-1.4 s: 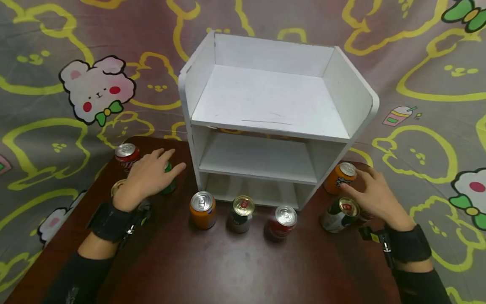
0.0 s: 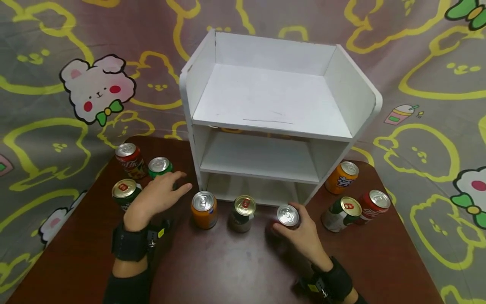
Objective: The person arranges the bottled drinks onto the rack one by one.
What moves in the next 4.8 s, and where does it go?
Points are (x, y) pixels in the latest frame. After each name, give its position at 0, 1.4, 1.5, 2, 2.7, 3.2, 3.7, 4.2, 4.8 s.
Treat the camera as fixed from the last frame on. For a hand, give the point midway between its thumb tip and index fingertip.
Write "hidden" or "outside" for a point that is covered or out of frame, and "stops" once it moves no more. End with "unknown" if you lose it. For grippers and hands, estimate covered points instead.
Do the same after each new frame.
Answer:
red Coca-Cola can: (285, 221) (297, 193) (299, 187) (306, 143) (304, 104) (296, 97) (292, 95) (286, 93) (268, 89)
right hand: (282, 214) (292, 192) (292, 185) (300, 134) (300, 88) (291, 80) (283, 87) (276, 91) (257, 93)

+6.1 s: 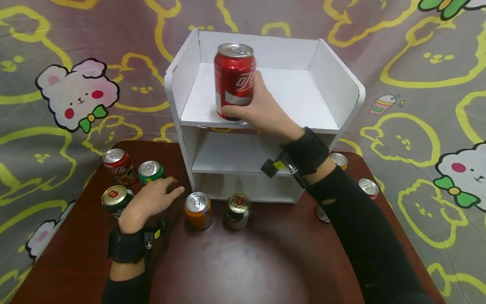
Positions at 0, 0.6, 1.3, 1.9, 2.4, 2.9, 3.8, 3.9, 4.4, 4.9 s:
red Coca-Cola can: (235, 82) (228, 82) (219, 81) (215, 80) (214, 81) (209, 80) (207, 80) (207, 80) (205, 80) (203, 79)
right hand: (229, 92) (225, 93) (214, 93) (211, 88) (208, 88) (205, 90) (203, 95) (202, 95) (202, 95) (203, 100)

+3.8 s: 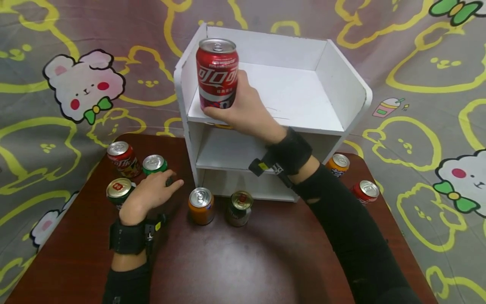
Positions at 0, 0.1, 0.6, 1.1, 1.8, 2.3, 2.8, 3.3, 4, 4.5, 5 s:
red Coca-Cola can: (218, 77) (217, 76) (216, 76) (214, 76) (207, 76) stops
right hand: (214, 92) (213, 91) (213, 92) (214, 96) (208, 97) (206, 96) (208, 95) (241, 113) (283, 173) (295, 204) (295, 219)

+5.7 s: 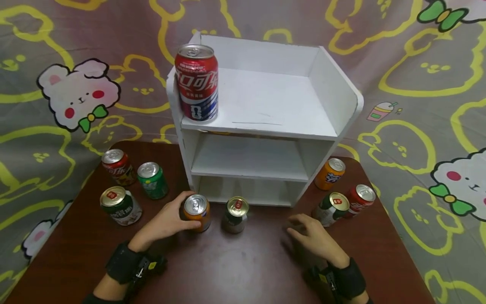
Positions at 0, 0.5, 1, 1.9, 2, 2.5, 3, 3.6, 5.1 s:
orange Fanta can: (197, 213) (197, 213) (198, 216) (208, 177) (214, 169) (244, 134) (256, 104) (258, 94) (258, 87)
left hand: (198, 209) (203, 209) (203, 212) (218, 167) (224, 159) (255, 121) (263, 85) (267, 71) (256, 97)

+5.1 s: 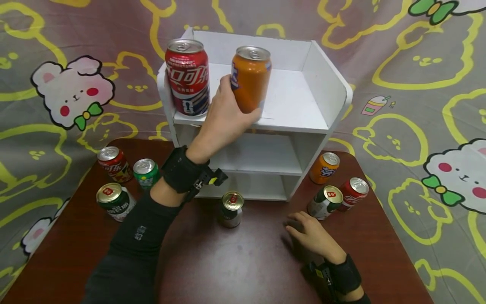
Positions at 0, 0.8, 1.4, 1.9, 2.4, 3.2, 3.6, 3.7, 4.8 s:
left hand: (247, 92) (248, 90) (247, 89) (247, 91) (247, 91) (246, 91) (247, 92) (247, 92) (242, 100)

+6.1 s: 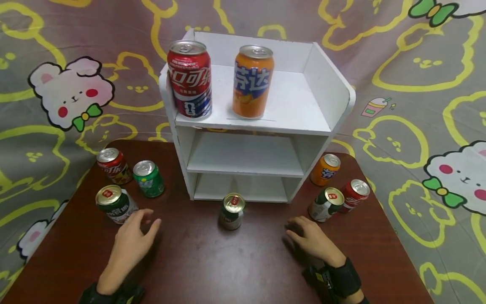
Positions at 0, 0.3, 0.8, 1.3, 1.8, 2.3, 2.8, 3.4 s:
green and white can with gold lid: (116, 204) (116, 204) (116, 204) (118, 205) (118, 206) (110, 209) (112, 194) (169, 177)
left hand: (155, 216) (126, 226) (105, 212) (120, 203) (121, 199) (116, 200) (122, 185) (183, 172)

